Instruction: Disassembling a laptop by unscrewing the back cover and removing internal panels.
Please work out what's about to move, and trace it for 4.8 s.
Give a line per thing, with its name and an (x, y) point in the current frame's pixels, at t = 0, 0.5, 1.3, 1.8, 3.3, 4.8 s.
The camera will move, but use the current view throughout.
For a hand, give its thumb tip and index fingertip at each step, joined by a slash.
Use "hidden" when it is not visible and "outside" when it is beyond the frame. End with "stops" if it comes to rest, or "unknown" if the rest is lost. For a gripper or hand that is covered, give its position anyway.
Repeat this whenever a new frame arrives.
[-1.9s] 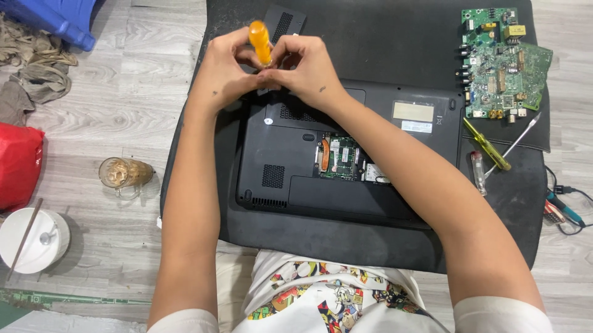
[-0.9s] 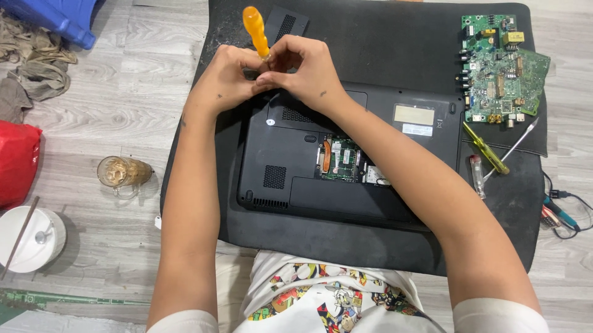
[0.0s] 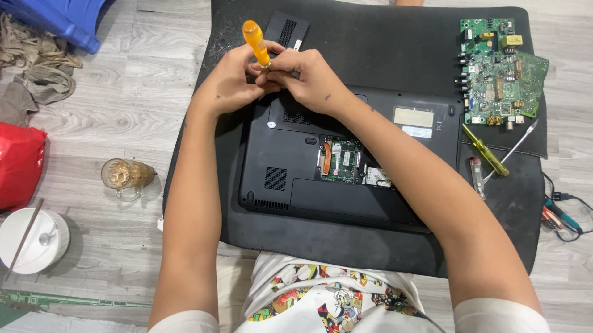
orange-handled screwdriver: (263, 58) (304, 58) (263, 99) (264, 97) (252, 97) (260, 98)
left hand: (278, 87)/(283, 55) (287, 96)/(277, 70) (248, 105)/(262, 60) (262, 91)/(275, 62) (276, 106)/(250, 84) (245, 54)/(247, 59)
right hand: (265, 75)/(262, 83) (261, 88)/(271, 64) (256, 124)/(270, 112) (258, 126)/(262, 115) (256, 122)/(259, 124) (267, 119)/(254, 123)

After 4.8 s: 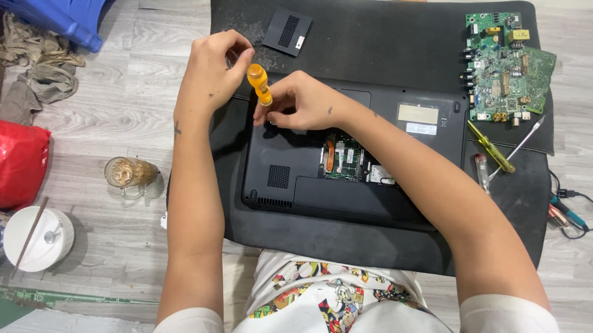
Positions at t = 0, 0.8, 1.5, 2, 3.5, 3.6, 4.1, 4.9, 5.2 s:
orange-handled screwdriver: (264, 95) (266, 89) (270, 95) (267, 96) (410, 43) (416, 43) (402, 43) (278, 36) (275, 44)
left hand: (249, 50)/(251, 56) (263, 75)/(271, 72) (274, 132)/(273, 98) (273, 129)/(279, 89) (278, 128)/(297, 82) (279, 128)/(297, 88) (278, 128)/(295, 92) (287, 115)/(268, 98) (290, 116)/(272, 102)
right hand: (271, 116)/(258, 121) (273, 110)/(254, 108) (265, 118)/(269, 112) (261, 123)/(260, 115) (398, 66)/(385, 41) (401, 67)/(390, 44) (391, 63)/(383, 46) (276, 55)/(280, 35) (268, 67)/(280, 43)

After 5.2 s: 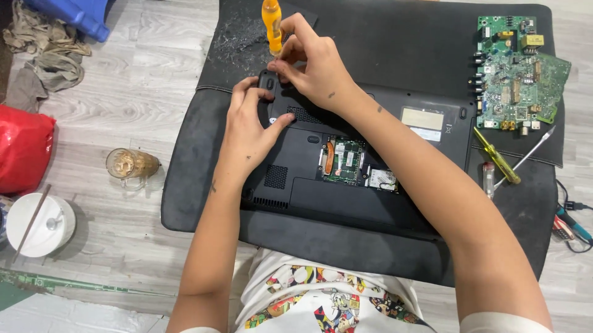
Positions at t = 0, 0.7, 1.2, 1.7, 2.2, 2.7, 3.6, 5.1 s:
orange-handled screwdriver: (275, 43) (264, 50) (267, 55) (271, 50) (274, 57) (295, 55) (360, 7) (277, 84)
large black vented cover panel: (310, 114) (310, 114) (310, 114) (310, 114) (310, 114) (310, 114) (326, 103) (346, 94)
left hand: (289, 116)/(271, 101) (290, 116)/(273, 92) (290, 120)/(277, 90) (278, 120)/(274, 91) (261, 115)/(274, 89) (260, 116)/(273, 90) (295, 128)/(296, 88) (272, 125)/(283, 93)
right hand: (268, 65)/(280, 42) (268, 72)/(262, 67) (265, 74)/(267, 69) (265, 74)/(265, 63) (276, 85)/(273, 75) (275, 85)/(280, 79) (343, 12)/(342, 15) (266, 106)/(272, 97)

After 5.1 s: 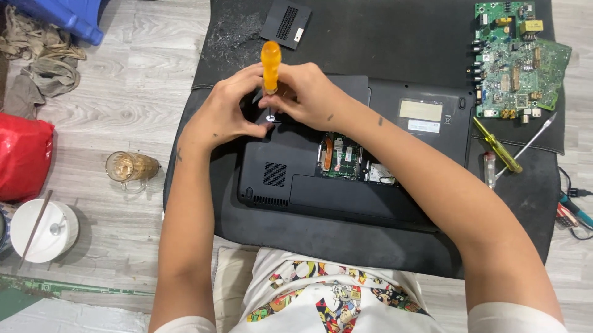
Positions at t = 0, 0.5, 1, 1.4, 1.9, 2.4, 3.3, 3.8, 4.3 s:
orange-handled screwdriver: (271, 81) (261, 101) (264, 90) (311, 7) (481, 26) (561, 81) (516, 86) (521, 80) (544, 82)
large black vented cover panel: (341, 89) (341, 90) (342, 90) (314, 93) (292, 66) (315, 65) (301, 71) outside (307, 17)
left hand: (268, 123)/(277, 90) (270, 127)/(267, 95) (272, 122)/(261, 106) (268, 112)/(264, 98) (248, 90)/(242, 76) (272, 92)/(246, 43) (273, 68)/(261, 65) outside (305, 41)/(319, 0)
right hand: (261, 104)/(266, 95) (255, 117)/(262, 104) (260, 107)/(254, 106) (306, 29)/(291, 31) (470, 46)/(454, 55) (546, 95)/(522, 85) (511, 100)/(490, 84) (513, 100)/(493, 85) (518, 102)/(523, 95)

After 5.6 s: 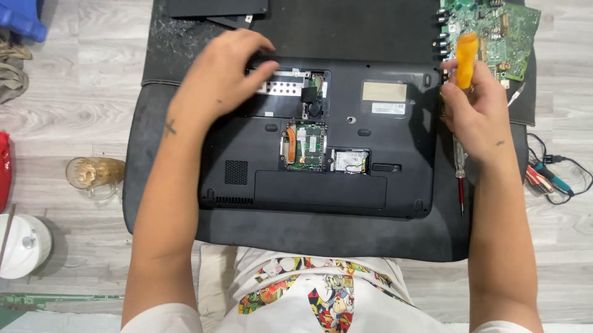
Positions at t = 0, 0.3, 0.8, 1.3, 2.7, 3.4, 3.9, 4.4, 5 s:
orange-handled screwdriver: (464, 76) (452, 76) (455, 66) (400, 72) (320, 83) (289, 98) (296, 90) (299, 96) (295, 96)
left hand: (276, 67)/(270, 52) (268, 49)/(260, 58) (270, 43)/(257, 63) (271, 50)/(259, 58) (261, 50)/(257, 61) unknown
right hand: (447, 85)/(443, 71) (430, 86)/(442, 92) (448, 70)/(432, 62) (379, 91)/(382, 77) (299, 110)/(310, 86) (276, 127)/(283, 104) (290, 105)/(284, 89) (285, 124)/(301, 93) (285, 108)/(295, 101)

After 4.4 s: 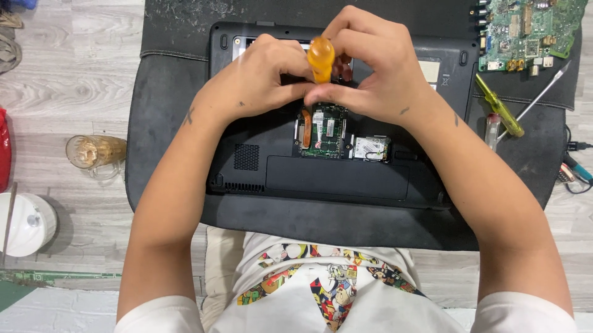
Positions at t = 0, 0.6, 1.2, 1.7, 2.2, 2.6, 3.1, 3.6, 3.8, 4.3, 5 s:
orange-handled screwdriver: (322, 70) (316, 70) (526, 30) (495, 180) (503, 184) (491, 233) (515, 184) (401, 229) (411, 255) (495, 228) (485, 149)
black laptop: (337, 117) (337, 117) (337, 117) (336, 122) (326, 126) (282, 130) (202, 117) (304, 145) (329, 137) (333, 132) (326, 133)
left hand: (327, 92)/(318, 90) (331, 96)/(327, 88) (212, 80)/(209, 57) (208, 139)/(213, 113) (155, 199)/(177, 124) (280, 225)/(258, 210) (175, 202)/(116, 102) (295, 131)/outside (371, 89)/outside (400, 69)/(408, 63) (397, 81)/(368, 44)
right hand: (305, 103)/(324, 66) (306, 84)/(318, 76) (491, 54)/(498, 59) (469, 171)/(485, 179) (498, 182)/(494, 191) (491, 226)/(484, 232) (484, 192)/(478, 182) (382, 246)/(385, 241) (392, 268)/(402, 271) (496, 234)/(470, 245) (485, 154)/(470, 143)

